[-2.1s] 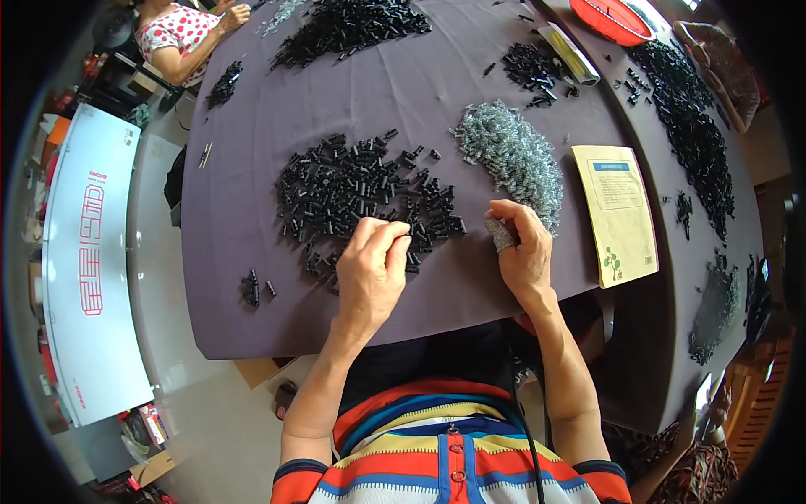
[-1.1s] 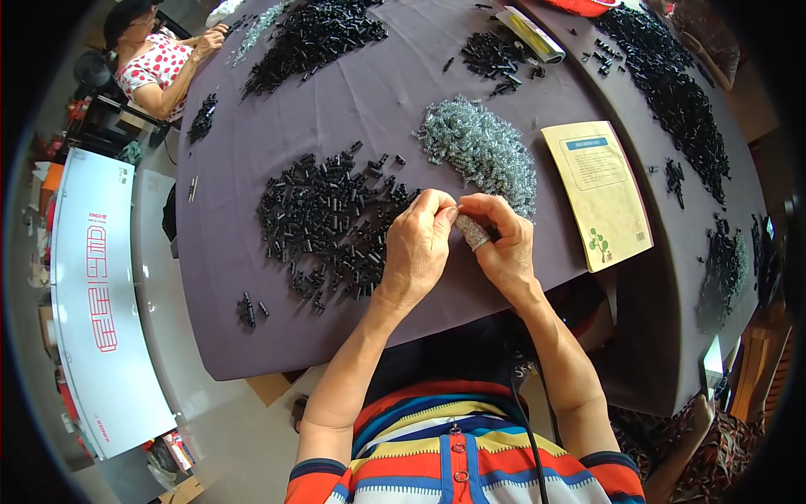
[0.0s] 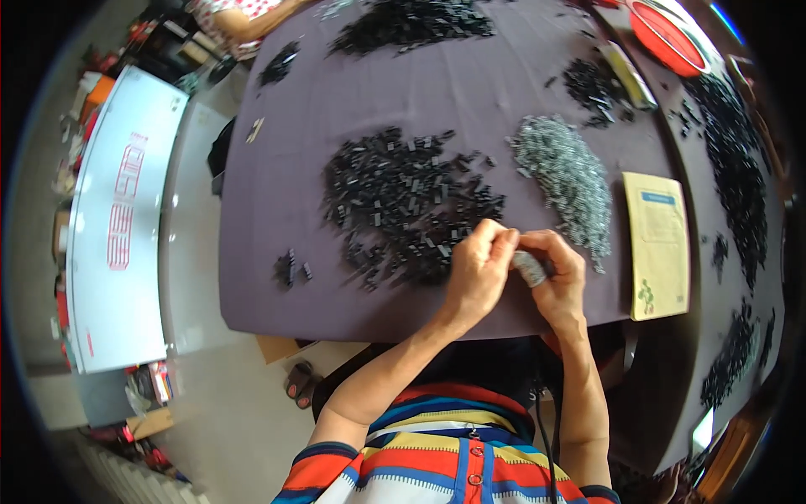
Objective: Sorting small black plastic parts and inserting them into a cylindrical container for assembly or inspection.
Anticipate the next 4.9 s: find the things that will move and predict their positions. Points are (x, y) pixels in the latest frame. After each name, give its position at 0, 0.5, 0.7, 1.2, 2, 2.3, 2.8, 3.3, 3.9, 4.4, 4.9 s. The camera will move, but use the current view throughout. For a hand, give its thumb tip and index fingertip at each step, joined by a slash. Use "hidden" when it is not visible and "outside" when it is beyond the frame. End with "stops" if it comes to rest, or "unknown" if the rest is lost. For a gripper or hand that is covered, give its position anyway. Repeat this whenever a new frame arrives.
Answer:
small black plastic clip part: hidden hidden hidden hidden (486, 258) (482, 291) (447, 296) (447, 291) (473, 283) (477, 283) (481, 282)
small black plastic clip part: hidden hidden hidden hidden hidden hidden hidden hidden (505, 267) (484, 287) (488, 289)
left hand: (513, 230)/(509, 247) (405, 215)/(402, 211) (404, 210)/(400, 203) (414, 212)/(407, 205) (478, 262)/(482, 245) (471, 295)/(481, 279) (434, 294)/(442, 281) (435, 290)/(443, 280) (461, 282)/(467, 270) (470, 284)/(475, 270) (475, 283)/(479, 264)
right hand: (520, 258)/(520, 244) (536, 260)/(528, 241) (537, 261)/(528, 241) (533, 262)/(525, 241) (506, 278)/(503, 260) (488, 297)/(500, 286) (515, 261)/(505, 246) (495, 257)/(493, 248) (509, 286)/(503, 261) (498, 305)/(493, 289) (497, 305)/(498, 294)

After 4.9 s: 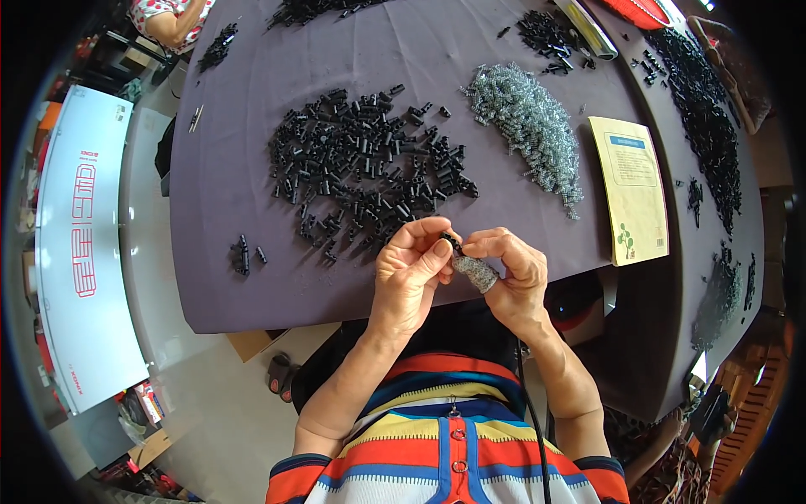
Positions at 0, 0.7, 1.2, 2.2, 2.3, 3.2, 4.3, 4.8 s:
small black plastic clip part: (448, 239) (448, 241) (452, 260) (459, 271) (459, 270) (454, 274) (425, 268) hidden
small black plastic clip part: (457, 247) (455, 248) (457, 269) (463, 277) (462, 276) (455, 281) (429, 273) hidden
left hand: (443, 242)/(444, 221) (446, 247)/(445, 227) (450, 261)/(440, 226) (455, 268)/(440, 236) (453, 269)/(440, 238) (448, 271)/(445, 250) (420, 271)/(420, 255) (273, 250)/(268, 242)
right hand: (470, 263)/(469, 251) (470, 263)/(468, 247) (447, 287)/(446, 244) (445, 297)/(452, 262) (445, 296)/(451, 263) (537, 184)/(526, 169) (520, 153)/(509, 142) (513, 180)/(501, 164)

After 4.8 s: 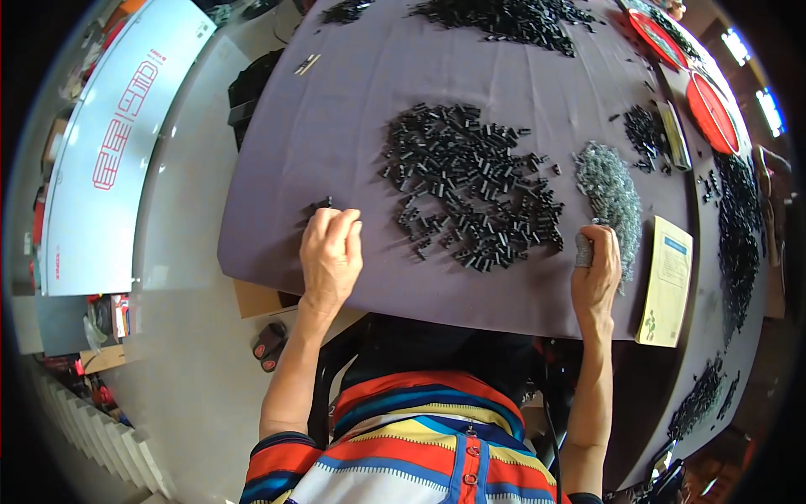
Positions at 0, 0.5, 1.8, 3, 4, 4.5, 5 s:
small black plastic clip part: hidden hidden (521, 251) (517, 280) (519, 270) (526, 276) (529, 278)
small black plastic clip part: hidden hidden hidden hidden (529, 258) (545, 268) (534, 281)
left hand: (355, 224)/(355, 214) (383, 220)/(386, 210) (514, 252)/(514, 244) (508, 284)/(510, 276) (517, 278)/(525, 258) (522, 278)/(525, 272) (527, 273)/(533, 271)
right hand: (587, 247)/(586, 231) (576, 272)/(575, 248) (555, 276)/(559, 256) (548, 258)/(535, 233) (535, 271)/(538, 252) (538, 280)/(545, 261) (537, 294)/(544, 282)

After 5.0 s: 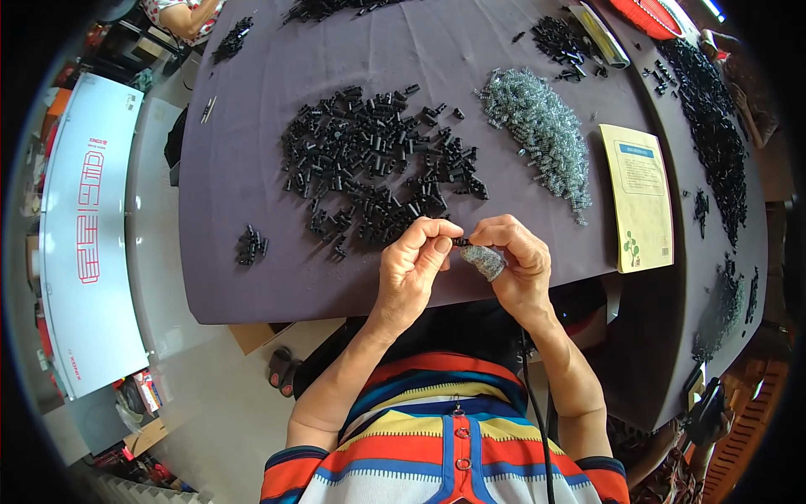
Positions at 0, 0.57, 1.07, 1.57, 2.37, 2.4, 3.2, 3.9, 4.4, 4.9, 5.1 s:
small black plastic clip part: (456, 241) (452, 236) (447, 234) (457, 253) (454, 262) (455, 261) (455, 250) hidden hidden hidden hidden
small black plastic clip part: (465, 242) (461, 243) (457, 244) (461, 262) (458, 267) (458, 266) (457, 256) hidden hidden hidden hidden
left hand: (451, 236)/(458, 232) (451, 242)/(453, 220) (444, 238)/(443, 207) (454, 252)/(447, 210) (447, 258)/(441, 220) (447, 259)/(442, 221) (446, 259)/(454, 236) (276, 239)/(272, 229) (398, 212)/(397, 200) (475, 195)/(487, 188) (472, 201)/(480, 193)
right hand: (476, 254)/(474, 240) (477, 259)/(473, 246) (465, 258)/(466, 236) (446, 278)/(453, 241) (445, 277)/(448, 250) (444, 277)/(450, 251) (535, 158)/(526, 149) (527, 211)/(522, 195) (524, 216)/(523, 202) (517, 210)/(521, 201) (515, 216)/(515, 203)

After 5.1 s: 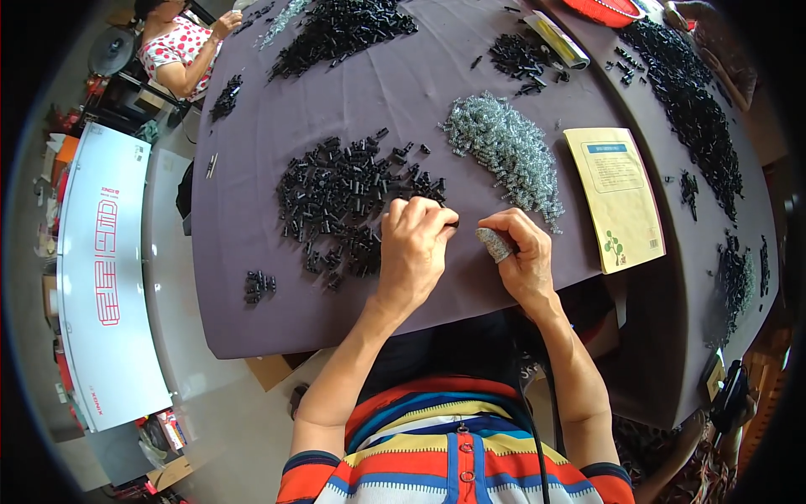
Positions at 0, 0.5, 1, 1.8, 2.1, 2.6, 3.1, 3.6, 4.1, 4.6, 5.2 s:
small black plastic clip part: (452, 224) (451, 256) (436, 258) (412, 262) (424, 266) (424, 267) (425, 268) (425, 269) (428, 270) (439, 283) (437, 280)
small black plastic clip part: hidden hidden hidden (441, 242) (438, 266) (435, 272) (435, 272) (432, 273) (434, 276) (442, 289) (440, 285)
left hand: (447, 228)/(452, 219) (451, 262)/(450, 249) (416, 266)/(418, 259) (409, 266)/(413, 256) (421, 268)/(425, 258) (424, 272)/(422, 256) (424, 271)/(420, 258) (425, 272)/(422, 257) (422, 273)/(415, 246) (433, 280)/(426, 247) (430, 278)/(423, 248)
right hand: (489, 236)/(486, 224) (477, 262)/(461, 247) (444, 285)/(420, 247) (463, 256)/(442, 238) (451, 278)/(442, 262) (446, 284)/(441, 268) (445, 279)/(445, 272) (441, 279)/(442, 273) (434, 294)/(433, 254) (436, 297)/(426, 271) (428, 298)/(421, 270)

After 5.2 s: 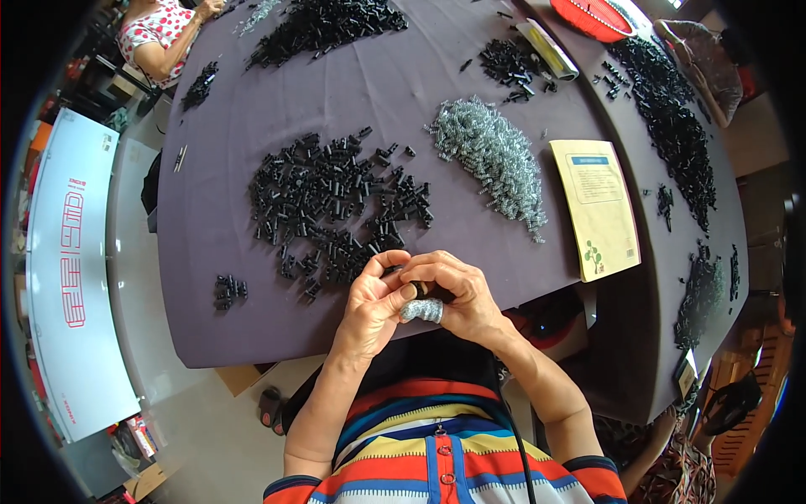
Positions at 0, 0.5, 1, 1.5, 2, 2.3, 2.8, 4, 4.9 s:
small black plastic clip part: hidden hidden hidden hidden hidden hidden hidden (381, 310) (285, 285)
left hand: (412, 285)/(403, 254) (298, 296)/(296, 287) (261, 289)/(256, 280) (275, 288)/(267, 281) (293, 264)/(289, 258) (299, 255)/(291, 248) (296, 236)/(290, 232) (379, 311)/(380, 304) (283, 290)/(278, 281)
right hand: (410, 306)/(404, 278) (497, 209)/(489, 201) (490, 206)/(484, 199) (486, 238)/(472, 224) (488, 255)/(468, 235) (490, 263)/(468, 241) (485, 248)/(465, 234) (388, 314)/(386, 299) (322, 275)/(317, 272)

